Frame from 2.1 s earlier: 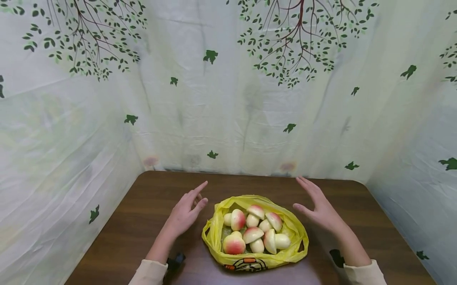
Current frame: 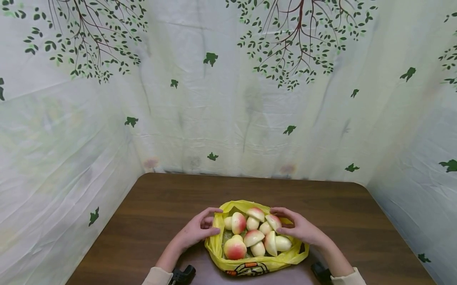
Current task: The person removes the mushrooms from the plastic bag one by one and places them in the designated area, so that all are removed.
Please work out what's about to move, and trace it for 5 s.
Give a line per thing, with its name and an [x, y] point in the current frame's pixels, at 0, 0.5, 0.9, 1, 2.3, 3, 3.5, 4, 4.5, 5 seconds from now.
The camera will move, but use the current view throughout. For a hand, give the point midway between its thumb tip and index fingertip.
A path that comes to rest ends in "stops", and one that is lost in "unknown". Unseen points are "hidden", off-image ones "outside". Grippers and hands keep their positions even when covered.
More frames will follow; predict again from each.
white toy mushroom with red-tinged cap: [271, 225] [270, 225] [271, 225] [271, 225] [277, 214] [294, 194] [298, 185] stops
right hand: [267, 219] [266, 221] [266, 222] [266, 222] [275, 210] [293, 192] [296, 182] stops

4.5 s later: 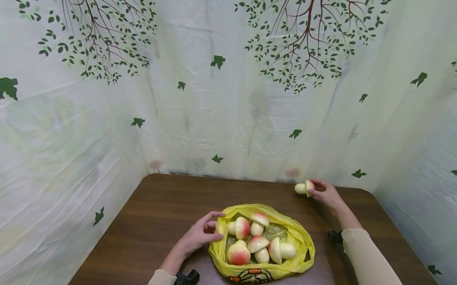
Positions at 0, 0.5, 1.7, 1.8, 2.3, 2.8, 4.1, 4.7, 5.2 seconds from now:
right hand: [302, 185] [302, 186] [305, 179] [305, 178] [299, 176] [285, 183] [257, 207] [254, 216] [253, 219]

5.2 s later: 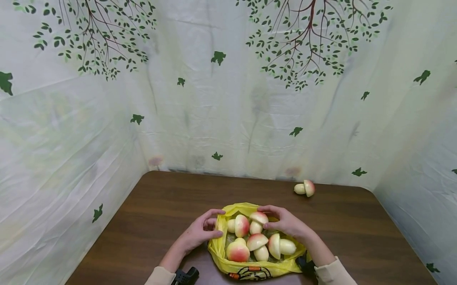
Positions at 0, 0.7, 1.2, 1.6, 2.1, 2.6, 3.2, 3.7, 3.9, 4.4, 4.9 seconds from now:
white toy mushroom with red-tinged cap: [258, 222] [259, 220] [265, 213] [272, 206] [287, 196] [302, 193] [316, 189] [323, 188] [325, 189] stops
right hand: [253, 217] [255, 215] [262, 208] [269, 201] [284, 194] [299, 190] [312, 186] [320, 185] stops

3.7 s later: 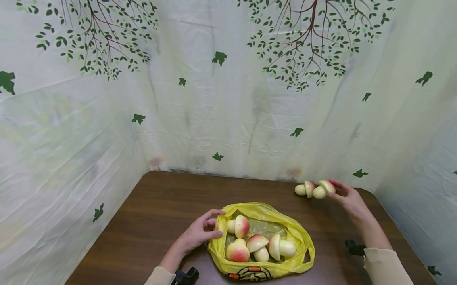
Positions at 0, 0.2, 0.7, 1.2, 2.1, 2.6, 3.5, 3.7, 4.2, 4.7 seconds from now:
right hand: [321, 186] [322, 187] [322, 188] [321, 189] [320, 189] [324, 181] [311, 180] [302, 183] [276, 193] [258, 201]

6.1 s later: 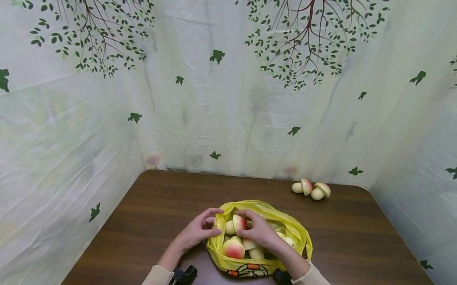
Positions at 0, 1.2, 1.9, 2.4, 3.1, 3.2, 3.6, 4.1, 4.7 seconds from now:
white toy mushroom with red-tinged cap: [236, 226] [245, 213] [267, 196] [286, 186] [313, 180] [317, 179] [331, 180] [340, 182] [342, 188]
right hand: [228, 222] [239, 209] [263, 192] [282, 183] [308, 177] [313, 176] [325, 178] [337, 180] [339, 186]

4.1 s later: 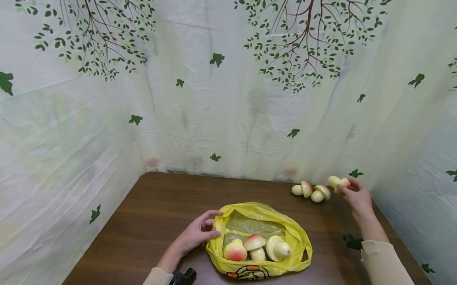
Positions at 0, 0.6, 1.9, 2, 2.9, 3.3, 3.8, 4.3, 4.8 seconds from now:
right hand: [337, 182] [339, 188] [337, 191] [337, 191] [342, 185] [335, 181] [310, 191] [291, 216] [277, 232]

